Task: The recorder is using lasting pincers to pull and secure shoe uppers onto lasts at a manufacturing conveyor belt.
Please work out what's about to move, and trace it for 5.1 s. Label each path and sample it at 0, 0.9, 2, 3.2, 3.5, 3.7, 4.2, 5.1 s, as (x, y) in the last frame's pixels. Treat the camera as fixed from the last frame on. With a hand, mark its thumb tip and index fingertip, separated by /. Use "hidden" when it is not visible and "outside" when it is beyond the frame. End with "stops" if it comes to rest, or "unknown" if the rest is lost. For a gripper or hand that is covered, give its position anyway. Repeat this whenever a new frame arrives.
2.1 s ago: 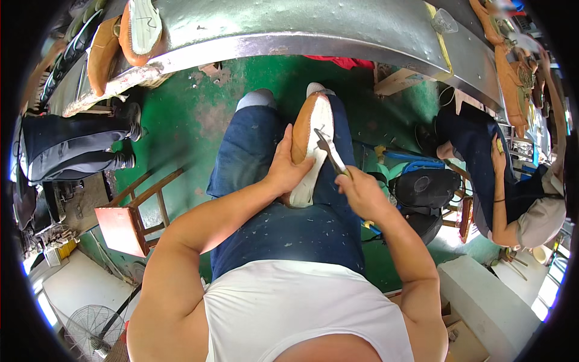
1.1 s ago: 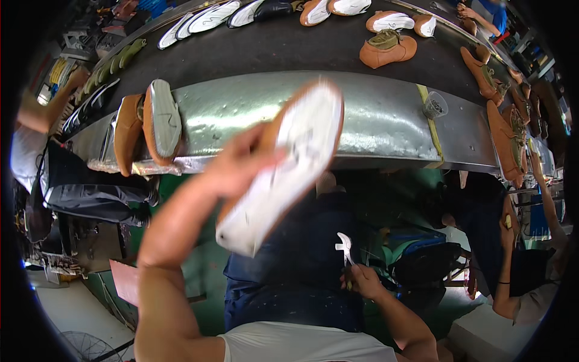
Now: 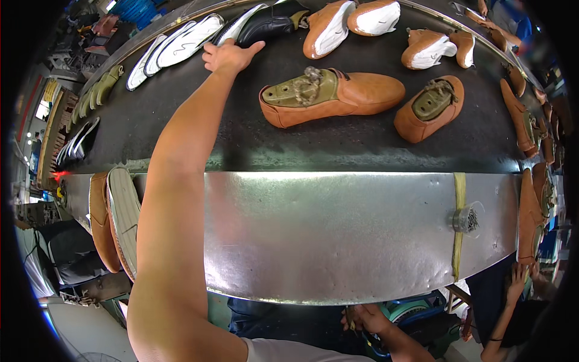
metal lasting pincers: (350, 317) (332, 323) (301, 110) (280, 361) (279, 353) (279, 334) (277, 347) (298, 320)
tan shoe on last: (330, 97) (330, 97) (344, 102) (313, 206) stops
tan shoe on last: (124, 217) (124, 217) (251, 342) (255, 351) (255, 347) (254, 342) (253, 339) (273, 324)
black shoe, white bottom showing: (235, 27) (156, 212) (170, 236) stops
black leather shoe on last: (271, 23) (201, 198) (205, 202) stops
left hand: (262, 45)/(233, 44) (199, 249)/(177, 239) outside/(223, 337) (245, 344)/(244, 321) (245, 336)/(243, 316) (242, 330)/(242, 310) (242, 324)/(239, 305) (257, 336)/(250, 307)
right hand: (356, 304)/(343, 312) (340, 329)/(331, 333) (318, 135)/(334, 117) outside outside/(276, 356) (279, 348)/(281, 339) outside/(291, 360) (290, 339)/(293, 328)

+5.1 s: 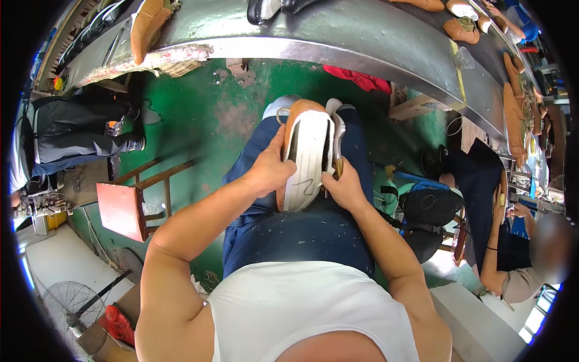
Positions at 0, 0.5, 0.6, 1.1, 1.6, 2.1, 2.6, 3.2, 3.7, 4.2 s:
metal lasting pincers: (337, 148) (372, 170) (360, 183) (327, 182) (343, 178) (343, 178) (351, 166) (371, 137) (353, 172) (377, 177)
tan shoe on last: (306, 156) (326, 164) (331, 164) (330, 162) (332, 161) (333, 158) (338, 155) (338, 155) (336, 159) (338, 147)
left hand: (291, 161)/(286, 127) (313, 174)/(327, 148) (318, 182)/(328, 146) (318, 195)/(317, 146) (310, 173)/(320, 145) (316, 147)/(314, 143) (325, 159)/(330, 136) (336, 168)/(351, 146) (313, 190)/(315, 150) (371, 111)/(358, 99)
right hand: (324, 175)/(326, 165) (365, 190)/(369, 189) (363, 201)/(366, 191) (339, 202)/(339, 193) (357, 197)/(361, 186) (354, 199)/(356, 184) (354, 185)/(356, 181) (365, 160)/(369, 162) (356, 187)/(358, 183) (369, 194)/(369, 189)

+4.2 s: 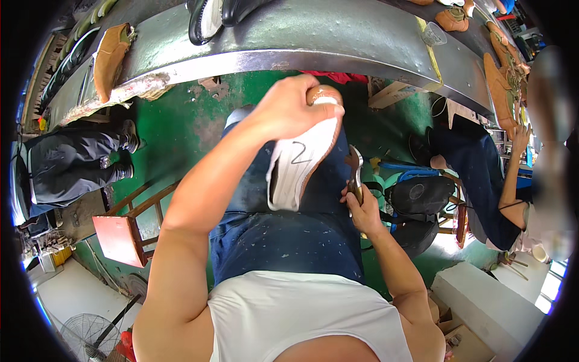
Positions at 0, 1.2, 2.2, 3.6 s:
metal lasting pincers: (356, 174) (322, 172) (338, 166) (335, 193)
left hand: (332, 109)/(318, 97) (311, 136)/(309, 130) (317, 140)/(315, 136) (301, 187)/(283, 154)
right hand: (349, 193)/(349, 188) (316, 180)/(310, 185) (345, 188)/(349, 191) (345, 212)/(345, 215)

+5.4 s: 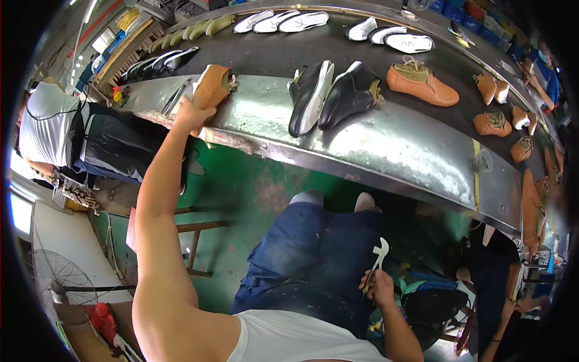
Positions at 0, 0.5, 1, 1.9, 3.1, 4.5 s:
metal lasting pincers: (377, 264) (374, 261) (381, 272) (346, 258) (352, 235) (366, 231)
tan shoe on last: (211, 91) (174, 112) (355, 257) (323, 251) (326, 250) (336, 265)
left hand: (213, 105)/(188, 95) (165, 161)/(194, 135) (340, 273)/(338, 244) (330, 227)/(339, 203) (334, 215)/(341, 200) (344, 259)/(363, 236)
right hand: (380, 268)/(367, 273) (375, 268)/(365, 273) (382, 276)/(371, 278) (340, 275)/(336, 268) (354, 256)/(357, 253) (356, 261)/(371, 238)

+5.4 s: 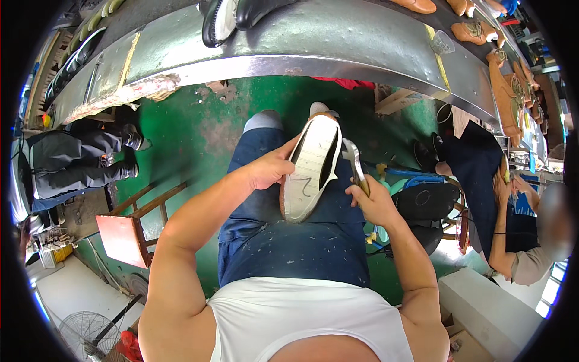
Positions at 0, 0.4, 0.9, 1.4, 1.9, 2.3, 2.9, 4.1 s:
metal lasting pincers: (356, 167) (327, 179) (324, 184) (316, 188) (342, 163) (335, 142) (363, 176) (339, 163)
tan shoe on last: (310, 167) (317, 165) (316, 165) (316, 158) (319, 157) (318, 159) (314, 146) (316, 164)
left hand: (296, 173)/(313, 135) (305, 195)/(308, 154) (307, 197)/(301, 150) (290, 149)/(297, 149) (311, 163)/(315, 136) (313, 170)/(311, 141) (290, 171)/(292, 125) (306, 134)/(318, 137)
right hand: (352, 187)/(354, 184) (347, 193)/(345, 173) (337, 202)/(338, 188) (323, 209)/(325, 199) (349, 179)/(351, 173) (341, 159)/(349, 161) (352, 198)/(351, 188) (351, 180)/(354, 170)

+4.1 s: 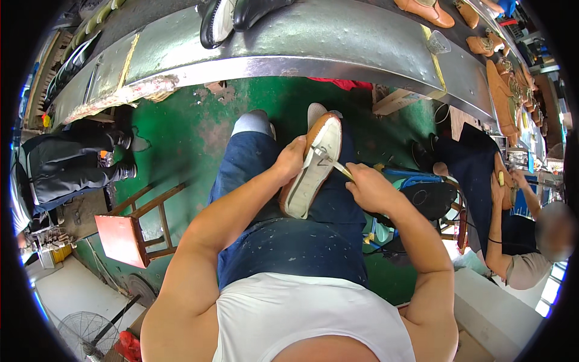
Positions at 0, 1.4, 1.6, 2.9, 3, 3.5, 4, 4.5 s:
metal lasting pincers: (335, 165) (337, 181) (324, 185) (337, 212) (339, 194) (354, 192) (341, 209) (339, 209)
tan shoe on last: (312, 166) (309, 164) (310, 166) (314, 168) (315, 167) (314, 148) (324, 147) (335, 101)
left hand: (302, 136)/(314, 139) (324, 148)/(317, 141) (324, 150)/(317, 142) (306, 194)/(293, 156) (309, 196)/(293, 155) (303, 144)/(313, 135) (305, 134)/(332, 140) (309, 69)/(346, 79)
right hand: (346, 181)/(349, 171) (346, 195)/(352, 196) (336, 202)/(344, 191) (347, 224)/(353, 224) (347, 216)/(352, 219) (353, 195)/(349, 203) (339, 217)/(347, 203) (341, 192)/(375, 135)

